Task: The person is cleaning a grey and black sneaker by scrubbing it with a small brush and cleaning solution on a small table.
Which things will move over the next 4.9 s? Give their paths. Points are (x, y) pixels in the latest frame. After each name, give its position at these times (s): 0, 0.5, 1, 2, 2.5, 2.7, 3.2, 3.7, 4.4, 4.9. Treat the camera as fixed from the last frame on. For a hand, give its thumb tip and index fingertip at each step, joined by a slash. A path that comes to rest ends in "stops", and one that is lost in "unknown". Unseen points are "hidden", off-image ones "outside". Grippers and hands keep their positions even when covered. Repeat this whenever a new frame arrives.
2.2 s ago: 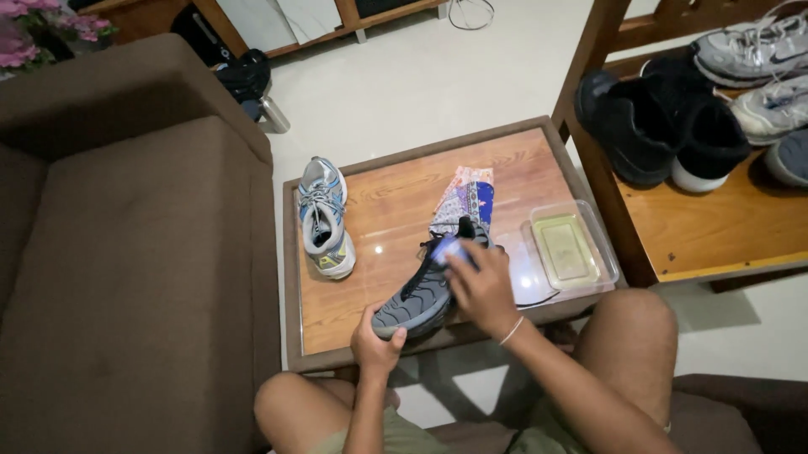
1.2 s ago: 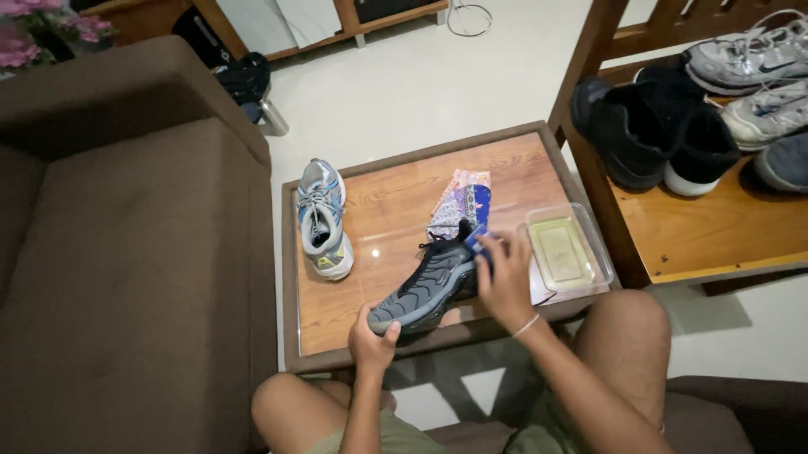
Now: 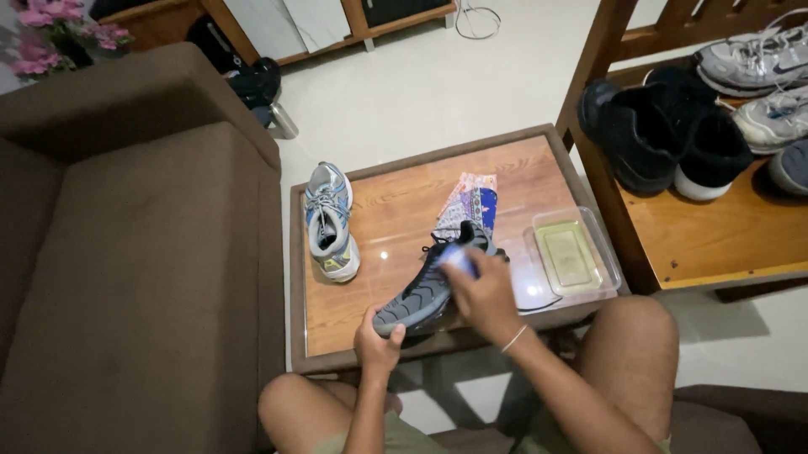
grey and black sneaker: (429, 288) (429, 291) (429, 293) (444, 286) (441, 284) (435, 291) (452, 275) (452, 280) (436, 289) (430, 292)
small blue brush: (457, 260) (454, 260) (456, 260) (567, 230) (503, 240) (452, 281) (418, 305) (415, 311) (498, 243) (452, 266)
right hand: (453, 276)/(440, 262) (452, 275)/(442, 263) (453, 275)/(444, 261) (565, 241)/(573, 219) (503, 243)/(503, 229) (448, 297)/(442, 275) (414, 321)/(407, 306) (414, 328)/(406, 314) (493, 253)/(496, 233) (452, 285)/(447, 268)

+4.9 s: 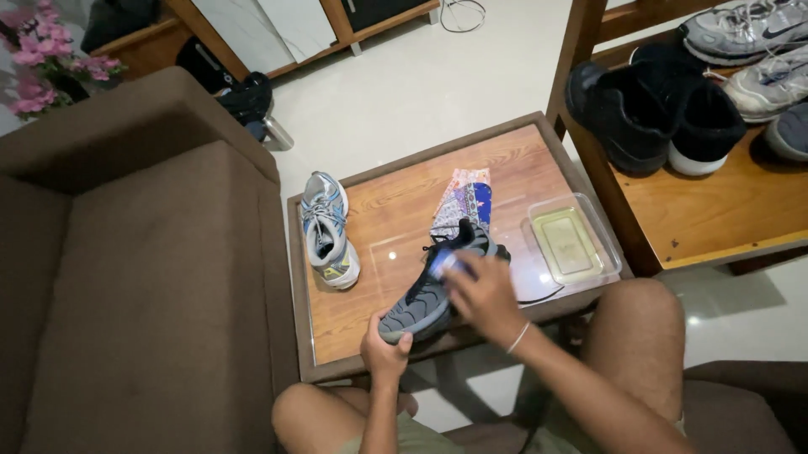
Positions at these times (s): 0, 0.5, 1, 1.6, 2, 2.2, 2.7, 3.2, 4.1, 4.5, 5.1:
grey and black sneaker: (432, 293) (443, 284) (455, 281) (454, 307) (446, 309) (465, 259) (451, 274) (433, 278) (461, 273) (451, 286) (448, 286)
small blue brush: (449, 265) (563, 223) (566, 225) (558, 225) (562, 226) (561, 225) (560, 228) (557, 220) (437, 301) (487, 249) (474, 255)
left hand: (410, 334)/(392, 313) (412, 334)/(392, 310) (417, 342)/(415, 308) (524, 327)/(502, 293) (517, 269)/(499, 265) (491, 286)/(473, 267) (430, 350)/(426, 331) (423, 318)/(390, 319) (423, 317)/(395, 301) (435, 318)/(386, 297) (422, 314)/(388, 290)
right hand: (451, 284)/(445, 268) (559, 231)/(568, 210) (565, 232)/(570, 213) (560, 234)/(560, 214) (557, 234)/(563, 215) (556, 234)/(561, 214) (558, 235)/(559, 215) (550, 231)/(553, 209) (437, 317)/(425, 304) (483, 257)/(480, 242) (470, 265)/(469, 250)

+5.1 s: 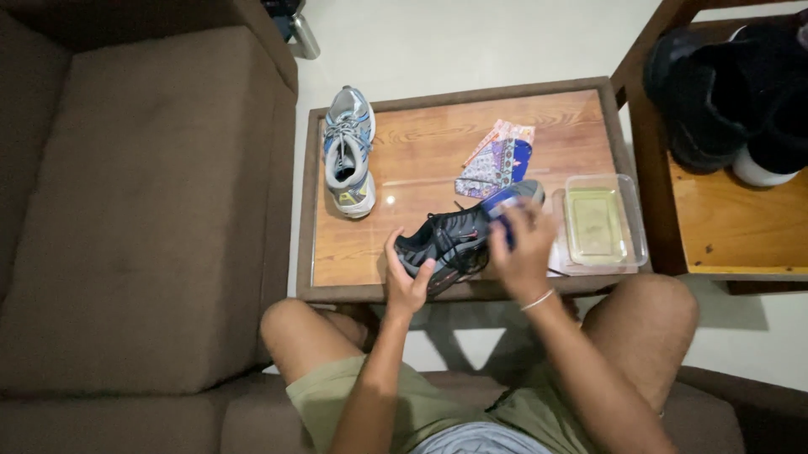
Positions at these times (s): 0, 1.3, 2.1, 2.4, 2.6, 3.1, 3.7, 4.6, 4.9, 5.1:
grey and black sneaker: (465, 237) (459, 229) (449, 243) stops
small blue brush: (504, 211) (514, 199) (478, 227) (511, 211) (521, 208) (534, 190) (527, 201) (486, 217) (506, 213) (519, 205)
left hand: (432, 258)/(400, 228) (434, 257)/(389, 224) (429, 270)/(407, 253) (432, 278)/(406, 252) (433, 278)/(407, 252) (415, 260)/(397, 250) (412, 251)/(390, 233) (402, 253)/(384, 224) stops
right hand: (496, 220)/(500, 205) (500, 213)/(500, 194) (479, 249)/(465, 228) (504, 230)/(494, 207) (514, 217)/(508, 199) (521, 205)/(524, 184) (513, 214)/(514, 196) (478, 229)/(471, 211) (496, 227)/(495, 210) (505, 222)/(504, 202)

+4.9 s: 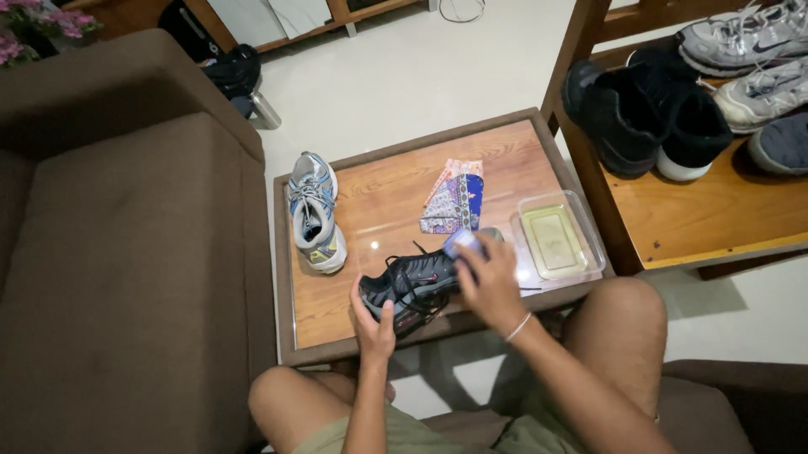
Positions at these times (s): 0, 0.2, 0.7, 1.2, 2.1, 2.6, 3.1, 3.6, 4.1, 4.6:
small blue brush: (465, 246) (475, 237) (500, 227) (495, 224) (531, 211) (483, 236) (437, 259) (436, 259) (459, 254) (497, 230)
left hand: (384, 302)/(358, 277) (382, 300)/(357, 277) (379, 300)/(359, 277) (381, 300)/(358, 278) (382, 300)/(358, 277) (382, 300)/(359, 277) (368, 308)/(357, 280) stops
right hand: (459, 261)/(455, 245) (466, 254)/(460, 236) (494, 241)/(495, 218) (490, 236)/(490, 215) (526, 222)/(531, 202) (476, 249)/(473, 230) (431, 273)/(422, 256) (434, 274)/(424, 258) (452, 268)/(450, 246) (496, 242)/(495, 218)

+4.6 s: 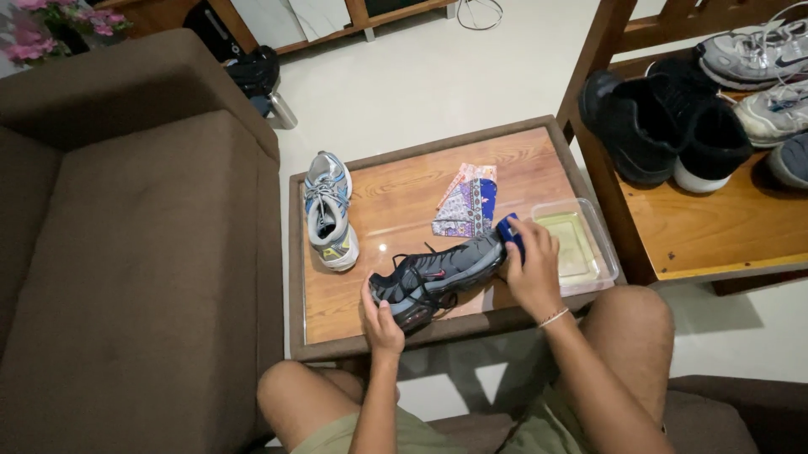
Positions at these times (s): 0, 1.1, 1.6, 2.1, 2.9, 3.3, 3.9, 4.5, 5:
small blue brush: (510, 233) (562, 219) (515, 231) (473, 249) (435, 276) (457, 255) (458, 256) (569, 217) (534, 222)
right hand: (509, 245)/(509, 221) (557, 232)/(568, 206) (510, 241)/(513, 219) (465, 264)/(462, 244) (431, 295)/(424, 274) (452, 271)/(450, 254) (454, 271)/(449, 253) (566, 230)/(580, 203) (530, 232)/(533, 208)

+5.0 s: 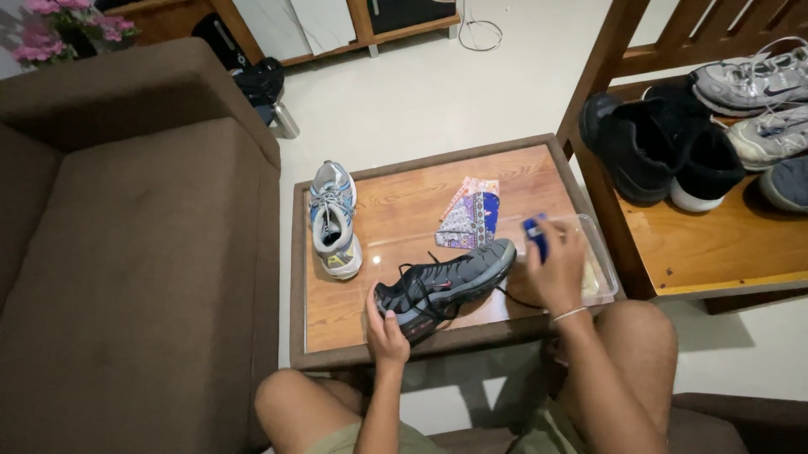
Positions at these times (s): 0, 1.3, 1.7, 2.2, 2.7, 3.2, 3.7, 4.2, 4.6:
small blue brush: (535, 236) (472, 263) (442, 278) (440, 280) (438, 279) (459, 272) (558, 247) (550, 235) (490, 258)
right hand: (531, 245)/(534, 222) (468, 277)/(468, 255) (446, 298)/(436, 279) (444, 299)/(434, 281) (439, 301)/(429, 283) (454, 288)/(452, 270) (557, 261)/(564, 238) (544, 248)/(552, 224) (486, 272)/(484, 249)

